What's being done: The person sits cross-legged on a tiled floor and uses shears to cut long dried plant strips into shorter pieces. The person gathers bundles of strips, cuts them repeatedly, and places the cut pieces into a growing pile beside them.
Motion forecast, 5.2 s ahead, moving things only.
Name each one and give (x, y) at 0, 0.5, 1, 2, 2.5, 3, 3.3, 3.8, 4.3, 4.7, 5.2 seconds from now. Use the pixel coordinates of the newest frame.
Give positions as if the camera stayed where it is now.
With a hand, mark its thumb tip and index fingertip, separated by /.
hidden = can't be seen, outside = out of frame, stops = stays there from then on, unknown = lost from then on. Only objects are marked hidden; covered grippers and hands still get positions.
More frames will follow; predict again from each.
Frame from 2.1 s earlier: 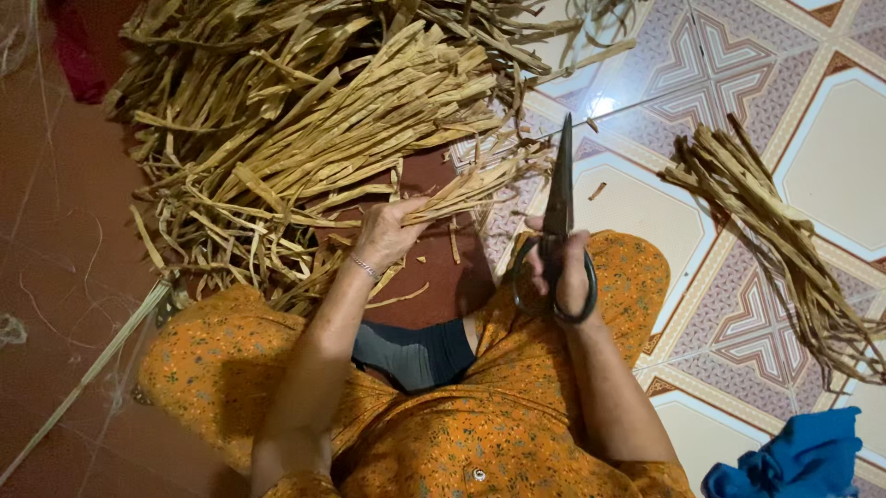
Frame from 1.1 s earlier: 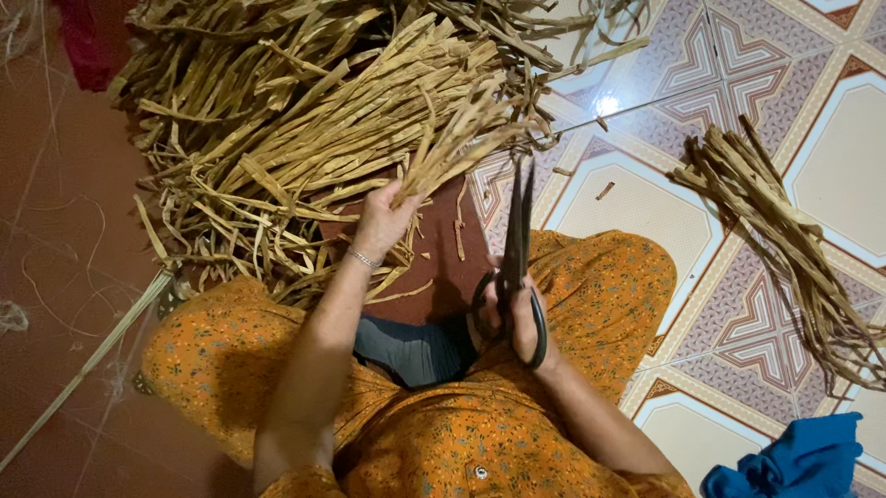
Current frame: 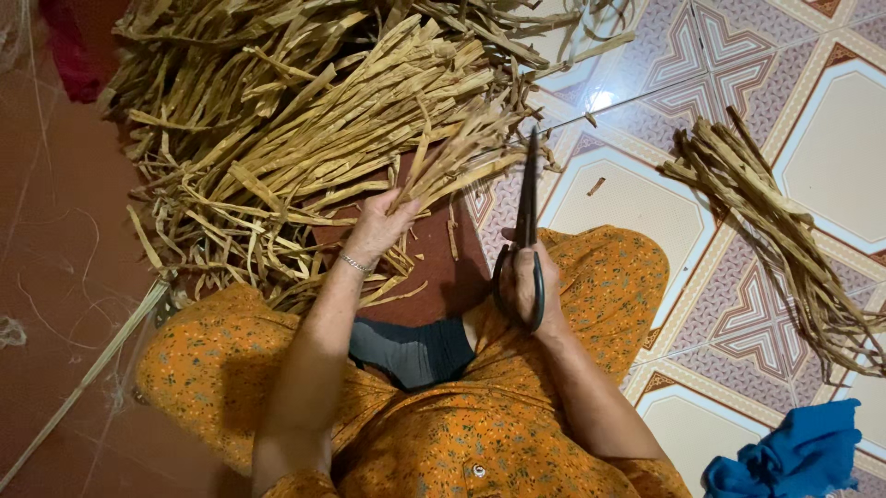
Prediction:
black-handled shears: (525, 238) (519, 222) (521, 246) (497, 242) (505, 232) (522, 227) (513, 239) (470, 206) (502, 211) (470, 230) (502, 202)
bundle of dried plant strips: (404, 205) (401, 210) (371, 194) (365, 201) (374, 205) (370, 202) (356, 204) (345, 206) (334, 208) (338, 208) (344, 197)
left hand: (417, 204)/(421, 204) (420, 208)/(426, 210) (387, 188)/(389, 197) (393, 200)/(388, 199) (404, 206)/(398, 204) (392, 198)/(382, 214) (374, 194)/(370, 209) (352, 185)/(370, 205) (335, 188)/(356, 206) (346, 193)/(359, 209) (353, 181)/(363, 191)
right hand: (526, 247)/(502, 235) (525, 229)/(500, 223) (538, 262)/(499, 237) (530, 248)/(471, 240) (531, 231)/(480, 229) (538, 227)/(496, 232) (538, 245)/(487, 234) (499, 200)/(446, 205) (518, 203)/(478, 209) (483, 233)/(452, 224) (488, 198)/(488, 208)

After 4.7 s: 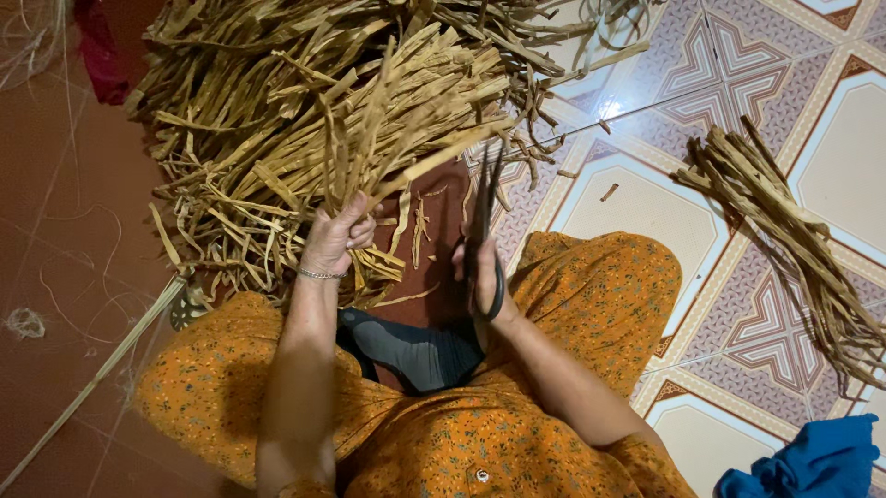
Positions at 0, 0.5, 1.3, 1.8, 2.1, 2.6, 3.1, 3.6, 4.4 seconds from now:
black-handled shears: (479, 235) (512, 209) (483, 201) stops
bundle of dried plant strips: (349, 210) (355, 199) (536, 253) (714, 188) (818, 232) (840, 297) (764, 243) hidden hidden
bundle of dried plant strips: hidden hidden hidden hidden hidden hidden hidden (377, 165) (457, 195)
left hand: (359, 195)/(370, 211) (366, 183)/(375, 194) (616, 280)/(603, 244) (522, 264)/(525, 250) (525, 273)/(529, 261) (515, 277)/(516, 268) (437, 234)/(436, 225) (368, 162)/(356, 137) (446, 207)/(448, 209)
right hand: (492, 238)/(461, 228) (497, 204)/(497, 214) (443, 254)/(461, 202) outside outside outside (860, 248)/(868, 239) (495, 169)/(492, 174) (489, 163)/(480, 155)

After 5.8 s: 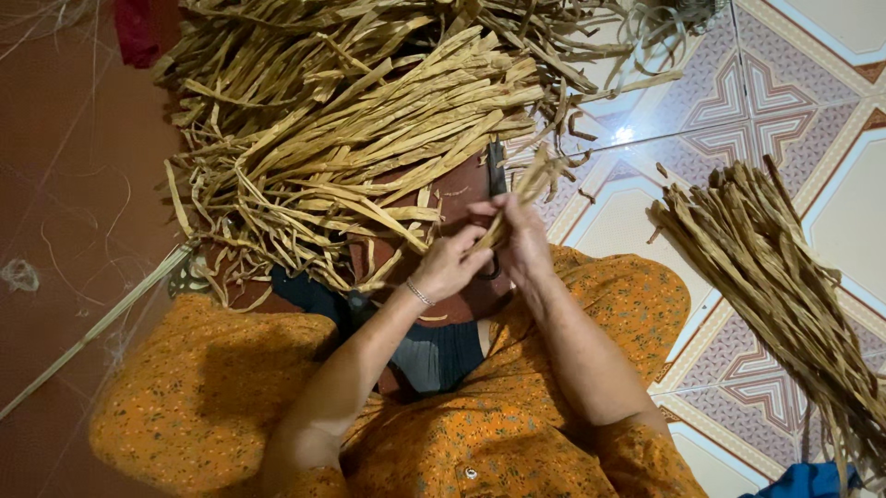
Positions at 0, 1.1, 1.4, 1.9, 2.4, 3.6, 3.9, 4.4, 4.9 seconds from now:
black-handled shears: (497, 194) (497, 194) (497, 194) (497, 194) (492, 211) (492, 241) (493, 242) (516, 231) (525, 212)
bundle of dried plant strips: (487, 238) (498, 260) (465, 233) (461, 235) (420, 239) (433, 227) (433, 228) (423, 229) (401, 197)
left hand: (486, 251)/(483, 246) (399, 216)/(396, 215) (471, 203)/(471, 204) (472, 215)/(476, 214) (437, 212)/(439, 225) (452, 205)/(448, 205) (453, 208)/(451, 208) (440, 208)/(435, 206) (405, 182)/(408, 170)
right hand: (517, 194)/(499, 202) (530, 179)/(508, 189) (495, 200)/(478, 194) (484, 199)/(466, 219) (481, 242)/(506, 215) (490, 251)/(484, 254) (489, 251)/(483, 253) (514, 232)/(502, 242) (529, 219)/(504, 220)

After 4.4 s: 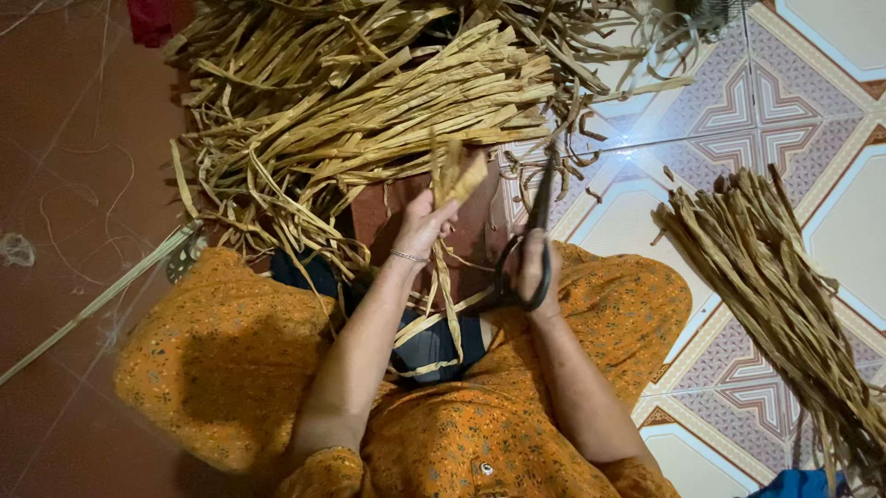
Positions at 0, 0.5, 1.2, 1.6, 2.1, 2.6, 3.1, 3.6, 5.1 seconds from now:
black-handled shears: (536, 228) (546, 210) (530, 215) (512, 232) (515, 239) (515, 245) (554, 236) (541, 238) (521, 235)
bundle of dried plant strips: (440, 221) (419, 187) (438, 229) (451, 219) (448, 213) (455, 216) (413, 191) (428, 170) (465, 212)
left hand: (459, 201)/(454, 198) (423, 172)/(427, 161) (468, 220)/(462, 222) (488, 211)/(478, 205) (473, 192)/(488, 197) (482, 200)/(490, 213) (437, 168)/(436, 173) (438, 160)/(447, 153) (493, 199)/(483, 202)
right hand: (535, 229)/(520, 239) (552, 217)/(523, 217) (535, 224)/(509, 224) (505, 237)/(502, 251) (522, 249)/(499, 256) (515, 255)/(497, 254) (566, 236)/(530, 236) (549, 239)/(519, 240) (521, 243)/(499, 246)

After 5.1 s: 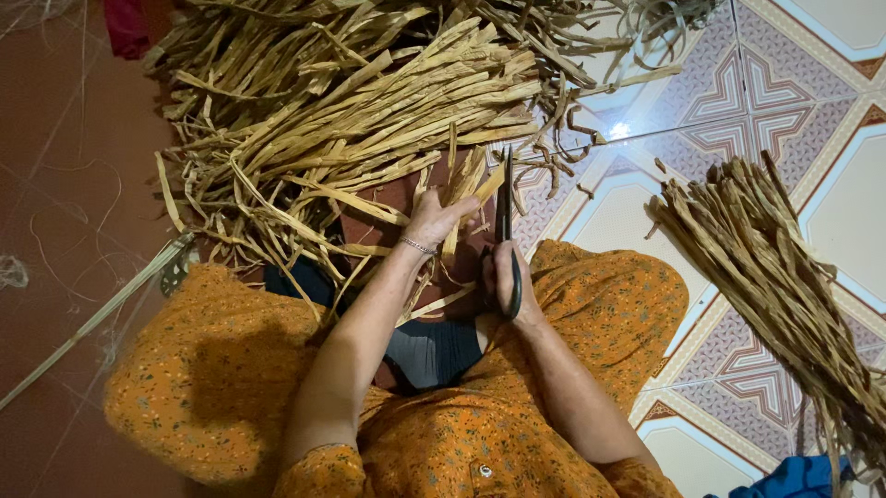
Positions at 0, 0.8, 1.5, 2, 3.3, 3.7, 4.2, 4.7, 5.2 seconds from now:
black-handled shears: (504, 235) (525, 227) (512, 231) (500, 234) (522, 228) (515, 230) (506, 232) (524, 228) (524, 229)
bundle of dried plant strips: (448, 214) (355, 185) (383, 192) (438, 201) (427, 155) (437, 163) (446, 190) (431, 183) (433, 143)
left hand: (476, 200)/(467, 203) (369, 176)/(366, 169) (394, 183)/(400, 174) (470, 188)/(464, 186) (445, 139)/(442, 141) (466, 158)/(457, 167) (477, 186)/(473, 191) (461, 171)/(456, 170) (445, 118)/(443, 138)
right hand: (506, 242)/(485, 247) (532, 229)/(504, 232) (516, 234)/(494, 238) (498, 243)/(488, 260) (528, 229)/(498, 234) (517, 235)/(496, 243) (508, 239)/(495, 256) (527, 229)/(502, 233) (531, 228)/(501, 231)

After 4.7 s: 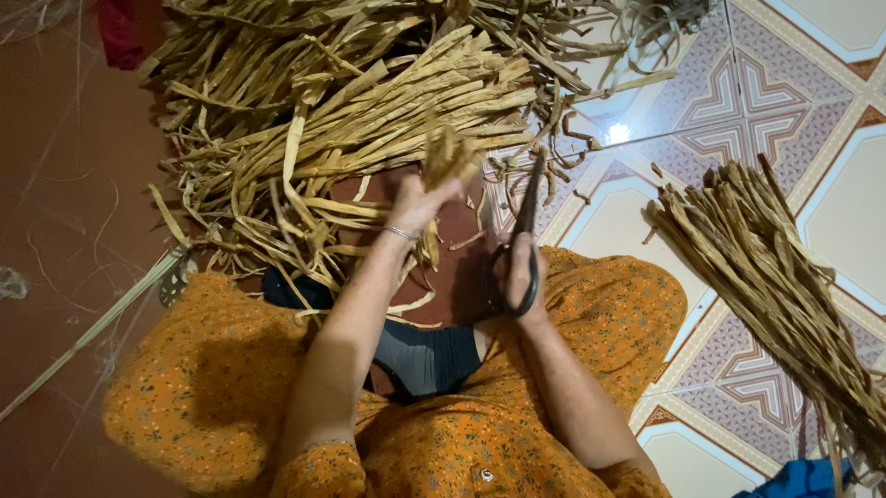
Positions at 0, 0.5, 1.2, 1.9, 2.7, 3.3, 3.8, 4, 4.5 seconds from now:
black-handled shears: (522, 235) (522, 236) (510, 237) (504, 242) (544, 236) (536, 238) (511, 235) (512, 238) (504, 237)
bundle of dried plant strips: (429, 191) (431, 151) (447, 184) (450, 202) (402, 175) (462, 154) (442, 185) (444, 194) (456, 198)
left hand: (460, 179)/(454, 178) (443, 126)/(442, 146) (476, 176)/(466, 172) (480, 189)/(470, 186) (427, 149)/(429, 150) (473, 155)/(480, 153) (470, 184)/(460, 178) (472, 194)/(465, 186) (479, 198)/(477, 202)
right hand: (524, 236)/(501, 241) (529, 236)/(499, 238) (512, 247)/(492, 256) (505, 250)/(494, 263) (551, 237)/(521, 234) (548, 241)/(513, 235) (512, 244)/(496, 263) (512, 244)/(497, 259) (501, 246)/(494, 250)

